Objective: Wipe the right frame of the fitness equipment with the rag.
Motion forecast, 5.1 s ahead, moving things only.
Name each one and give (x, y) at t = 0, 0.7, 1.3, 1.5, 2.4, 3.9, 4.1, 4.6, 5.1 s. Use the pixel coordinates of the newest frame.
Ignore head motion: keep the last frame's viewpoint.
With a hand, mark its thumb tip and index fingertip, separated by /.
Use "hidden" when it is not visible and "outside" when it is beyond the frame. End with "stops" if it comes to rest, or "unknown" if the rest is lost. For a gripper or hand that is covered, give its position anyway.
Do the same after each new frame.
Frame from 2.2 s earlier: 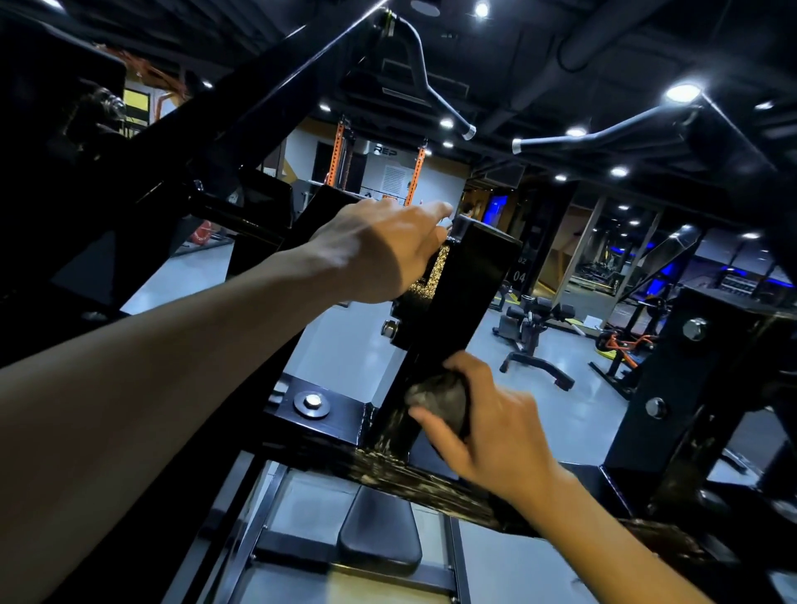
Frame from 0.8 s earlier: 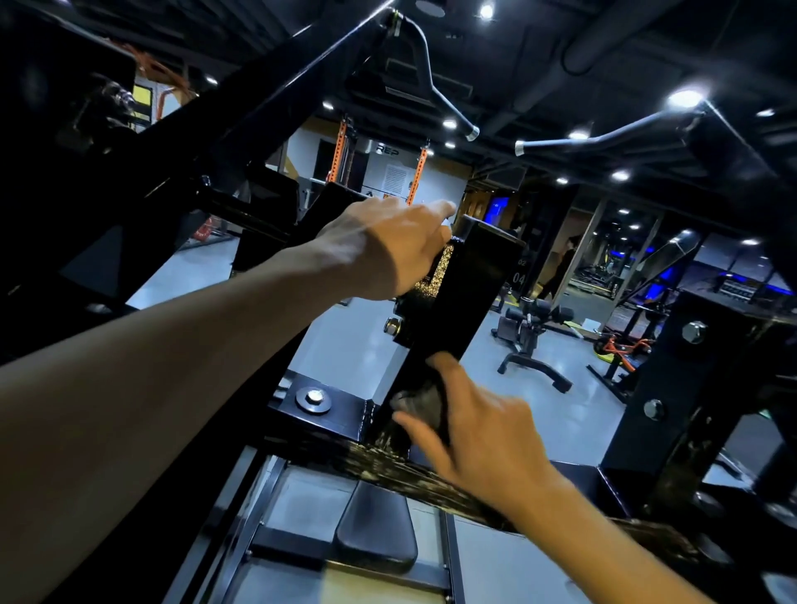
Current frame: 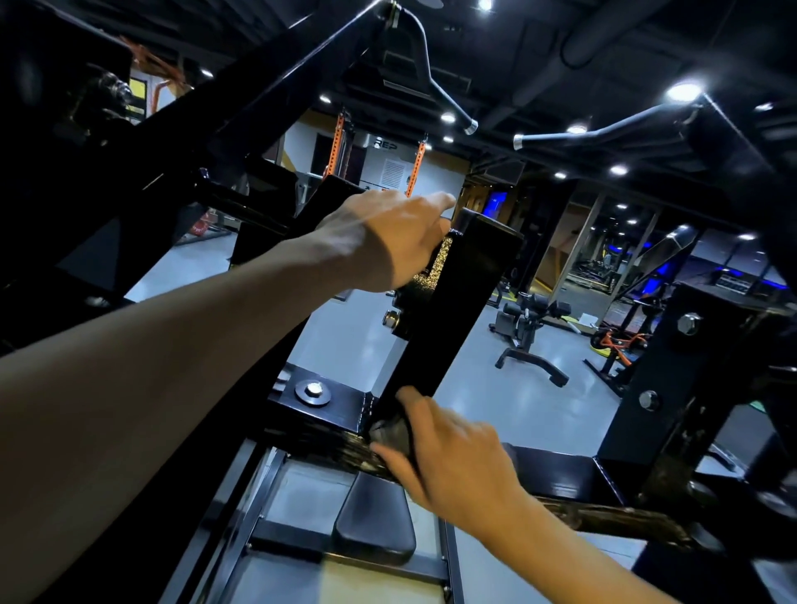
dark gray rag: (392, 436) (386, 432) (392, 445) (392, 450) (367, 449) (510, 443) (410, 391) (433, 317) (483, 252)
left hand: (447, 208)/(457, 185) (447, 210)/(453, 200) (447, 211)/(443, 208) (444, 206)/(443, 209) (440, 208)/(443, 208) (446, 212)/(451, 201) (445, 211)/(447, 202) (444, 210)/(443, 204) (444, 213)/(451, 201)
right hand: (373, 443)/(400, 392) (368, 448)/(390, 391) (373, 457)/(396, 403) (375, 458)/(393, 404) (354, 461)/(368, 406) (405, 451)/(383, 424) (400, 404)/(411, 351) (405, 331)/(438, 277) (445, 256)/(496, 201)

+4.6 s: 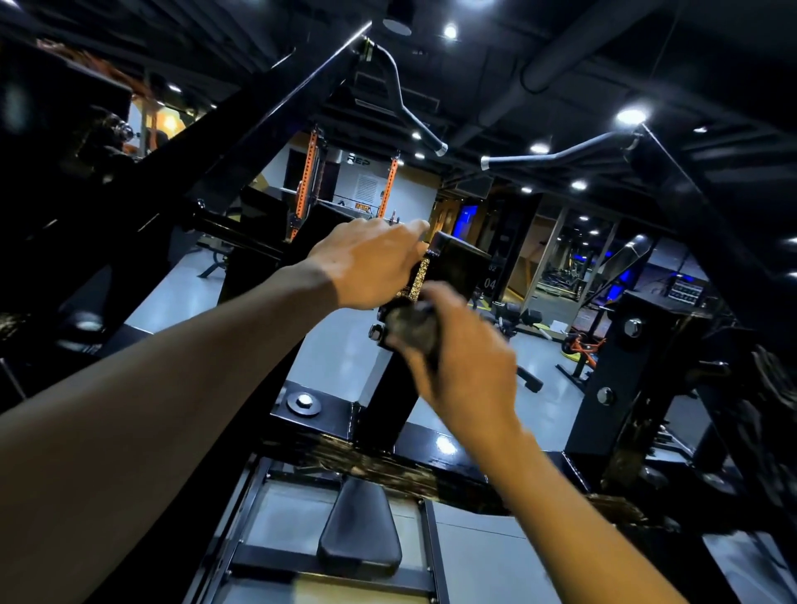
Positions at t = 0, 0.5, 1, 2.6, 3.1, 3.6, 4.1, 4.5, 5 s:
dark gray rag: (415, 329) (455, 271) (546, 368) outside outside (744, 406) (714, 350) (733, 338) (737, 338)
left hand: (421, 234)/(419, 228) (421, 237)/(427, 226) (420, 234)/(431, 207) outside unknown
right hand: (390, 342)/(418, 293) (424, 276)/(465, 229) (595, 284)/(590, 267) unknown

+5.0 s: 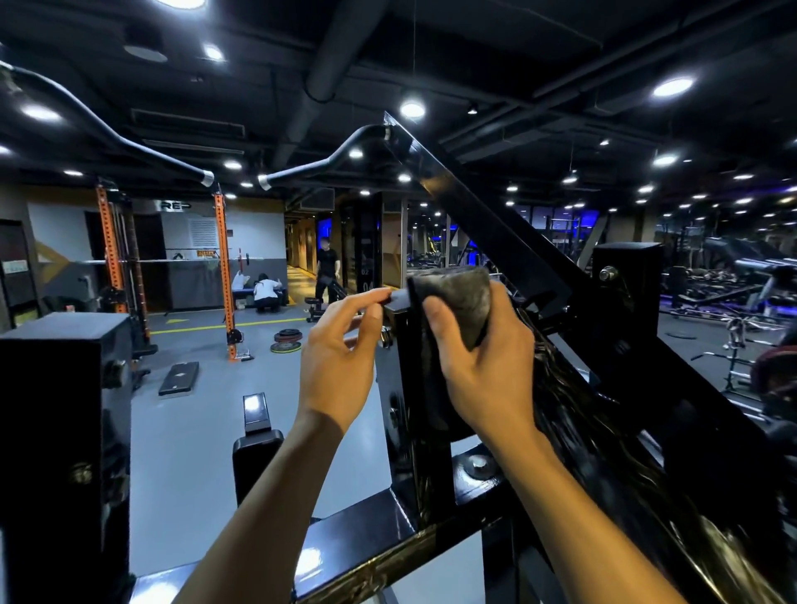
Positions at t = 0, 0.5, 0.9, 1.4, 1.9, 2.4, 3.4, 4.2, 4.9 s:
dark gray rag: (453, 321) (452, 331) (452, 323) (438, 312) (464, 307) (472, 342) (415, 290) (411, 355) (428, 386)
left hand: (374, 306)/(389, 287) (375, 305)/(388, 288) (376, 305)/(389, 287) (376, 307)/(389, 288) (376, 309)/(389, 286) (376, 310)/(390, 286) (370, 333)/(380, 298) (364, 314)/(380, 290) (364, 312)/(376, 287)
right hand: (427, 301)/(442, 296) (430, 310)/(446, 310) (438, 295)/(449, 297) (416, 293)/(439, 292) (447, 275)/(466, 278) (474, 284)/(484, 288) (405, 321)/(396, 277) (413, 364)/(397, 325) (425, 401)/(407, 355)

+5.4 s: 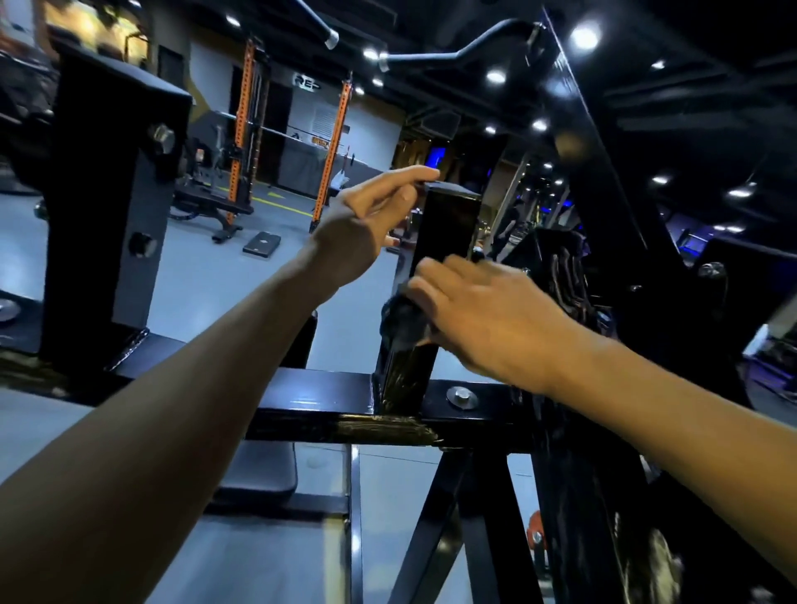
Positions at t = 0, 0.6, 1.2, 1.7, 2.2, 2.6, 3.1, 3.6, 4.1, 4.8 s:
dark gray rag: (403, 321) (428, 224) (378, 377) (384, 375) (384, 406) (375, 420) (380, 425) (385, 437) (377, 478) (414, 493)
left hand: (410, 194)/(430, 176) (409, 195)/(431, 175) (410, 191)/(434, 173) (407, 192)/(429, 172) (410, 199)/(433, 175) (410, 196)/(434, 169) (410, 197)/(436, 170) (411, 201)/(435, 175) (408, 198)/(434, 170) (421, 495)/(476, 445)
right hand: (430, 317)/(423, 290) (438, 231)/(444, 194) (407, 384)/(390, 358) (411, 377)/(396, 349) (408, 422)/(394, 381) (402, 440)/(386, 394) (376, 434)/(386, 404) (384, 434)/(395, 411) (384, 445)/(394, 427) (451, 415)/(476, 407)

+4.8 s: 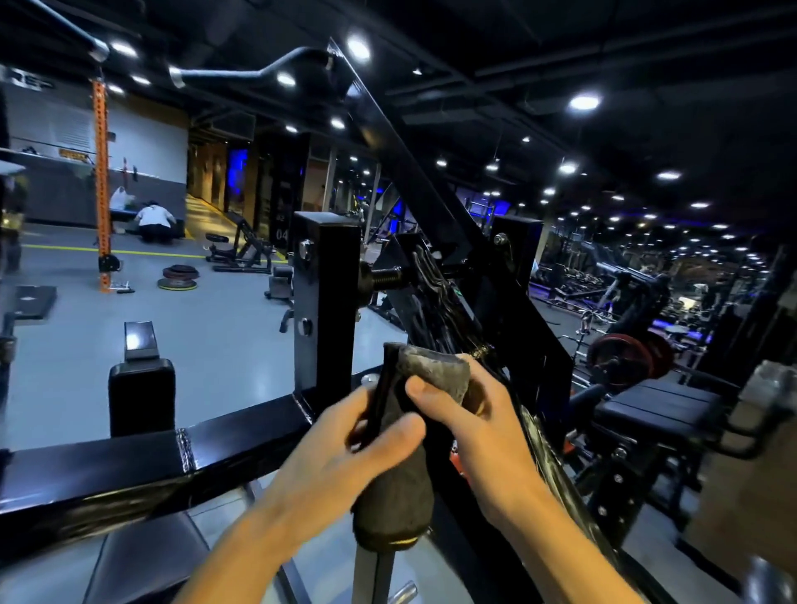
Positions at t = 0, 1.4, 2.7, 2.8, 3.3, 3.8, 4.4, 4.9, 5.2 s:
dark gray rag: (405, 442) (711, 509) (445, 209) (443, 209) (443, 211) (450, 212) (461, 227) (471, 239) (461, 228)
left hand: (425, 429)/(428, 396) (678, 487)/(710, 525) (451, 212)/(420, 196) (450, 212)/(420, 196) (448, 213)/(420, 196) (454, 218)/(426, 199) (465, 238)/(440, 215) (474, 252)/(448, 227) (466, 232)/(438, 210)
right hand: (409, 384)/(415, 374) outside/(746, 598) (489, 271)/(489, 251) (491, 272)/(489, 251) (487, 274)/(486, 254) (486, 275)/(484, 255) (484, 280)/(483, 258) (484, 280)/(483, 259) (495, 283)/(482, 262)

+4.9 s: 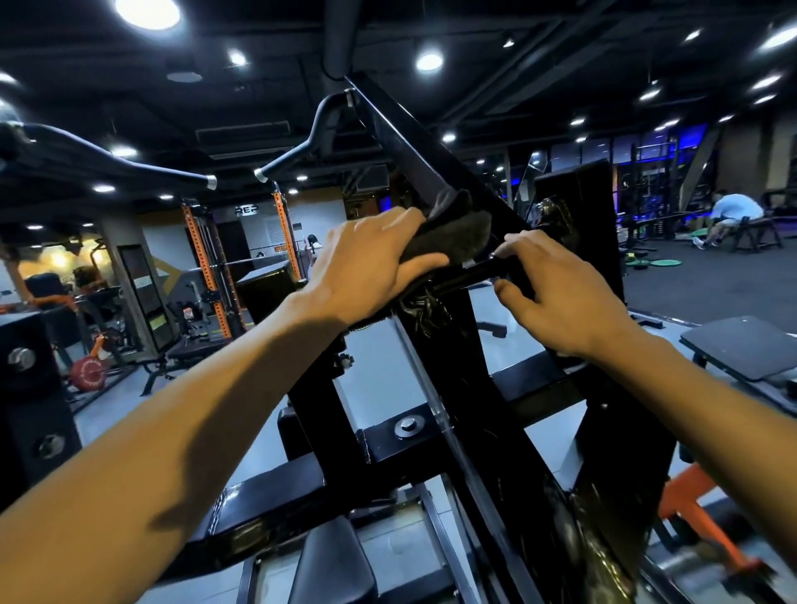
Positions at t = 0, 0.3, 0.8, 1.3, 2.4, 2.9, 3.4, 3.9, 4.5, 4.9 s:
dark gray rag: (446, 235) (440, 223) (449, 237) (484, 278) (484, 277) (503, 292) (569, 391) (569, 385) (598, 430) (642, 489)
left hand: (447, 252)/(416, 229) (440, 228)/(408, 212) (449, 249)/(415, 228) (481, 298)/(446, 270) (486, 296)/(447, 267) (496, 313)/(453, 281) (542, 415)/(501, 363) (554, 408)/(511, 362) (585, 462)/(531, 405) (619, 517)/(563, 444)
right hand: (499, 279)/(500, 249) (508, 281)/(501, 253) (527, 264)/(504, 252) (550, 258)/(517, 251) (553, 256)/(519, 249) (553, 255)/(520, 250) (553, 253)/(519, 250) (553, 255)/(521, 253) (555, 255)/(524, 255) (563, 254)/(529, 251)

